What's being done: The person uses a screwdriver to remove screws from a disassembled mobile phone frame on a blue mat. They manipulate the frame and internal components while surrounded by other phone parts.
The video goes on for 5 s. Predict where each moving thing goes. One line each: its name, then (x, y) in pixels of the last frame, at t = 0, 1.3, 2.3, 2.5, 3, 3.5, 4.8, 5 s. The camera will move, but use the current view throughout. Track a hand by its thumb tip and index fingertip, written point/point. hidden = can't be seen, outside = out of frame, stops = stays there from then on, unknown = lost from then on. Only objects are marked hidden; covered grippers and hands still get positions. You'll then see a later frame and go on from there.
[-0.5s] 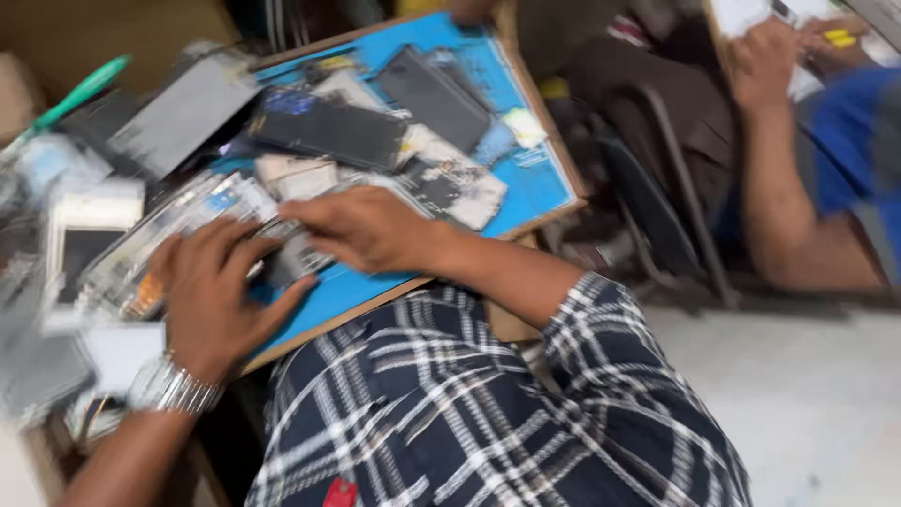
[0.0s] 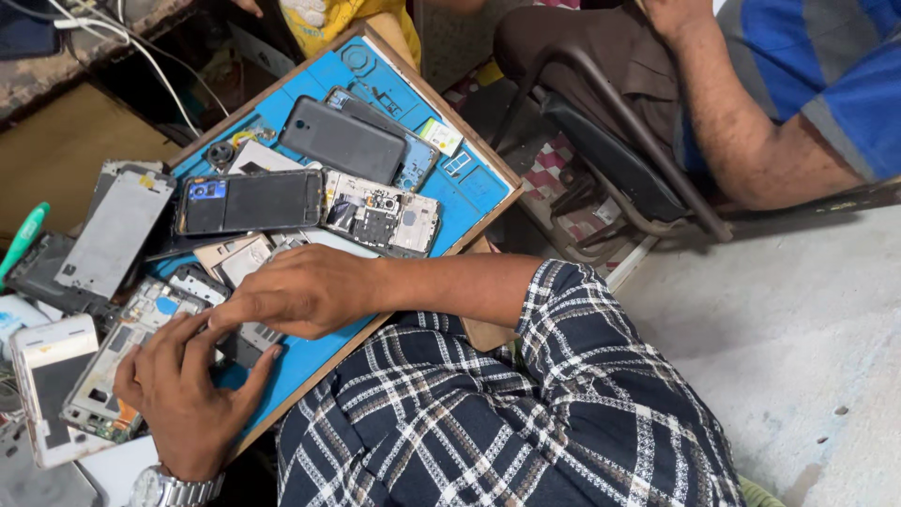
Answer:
thin metal screwdriver: hidden hidden hidden hidden hidden hidden (258, 345) (259, 314)
gray slotted phone frame: (253, 332) (248, 347) (260, 341) (263, 334) (233, 338) (228, 342) (233, 352) (232, 340)
left hand: (272, 354)/(221, 326) (272, 363)/(223, 341) (278, 360)/(234, 337) (280, 360)/(237, 335) (262, 365)/(216, 341) (245, 384)/(197, 360) (255, 383)/(199, 355) (256, 382)/(191, 355)
right hand: (256, 326)/(211, 318) (256, 347)/(227, 337) (262, 347)/(240, 322) (261, 346)/(237, 322) (255, 361)/(229, 338) (252, 376)/(209, 361) (234, 348)/(219, 345) (243, 318)/(222, 318)

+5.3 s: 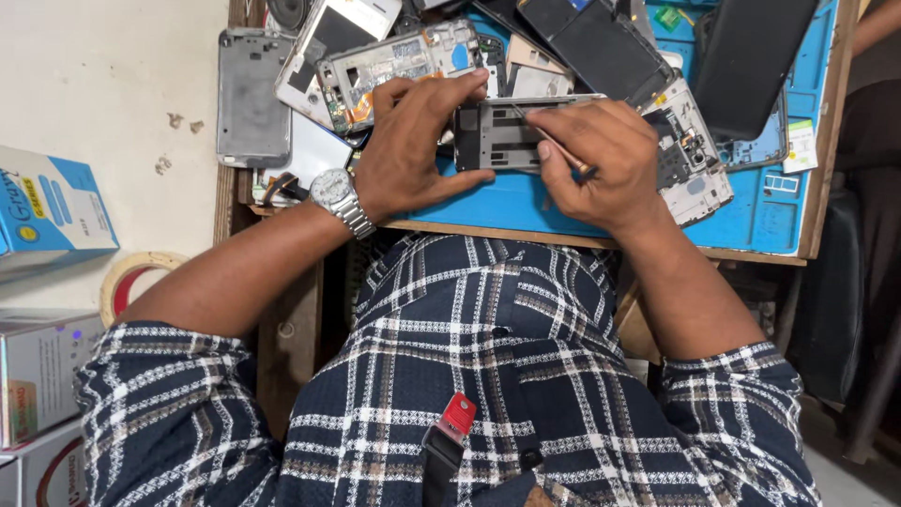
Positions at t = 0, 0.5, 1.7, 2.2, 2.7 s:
thin metal screwdriver: (559, 148) (540, 147) (540, 151) (548, 151) (545, 140)
left hand: (488, 184)/(481, 75) (487, 183)/(482, 76) (483, 184)/(497, 96) stops
right hand: (546, 140)/(536, 116) (533, 147)/(521, 121) (521, 140)/(515, 118) (530, 135)/(523, 116) (531, 133)/(523, 113)

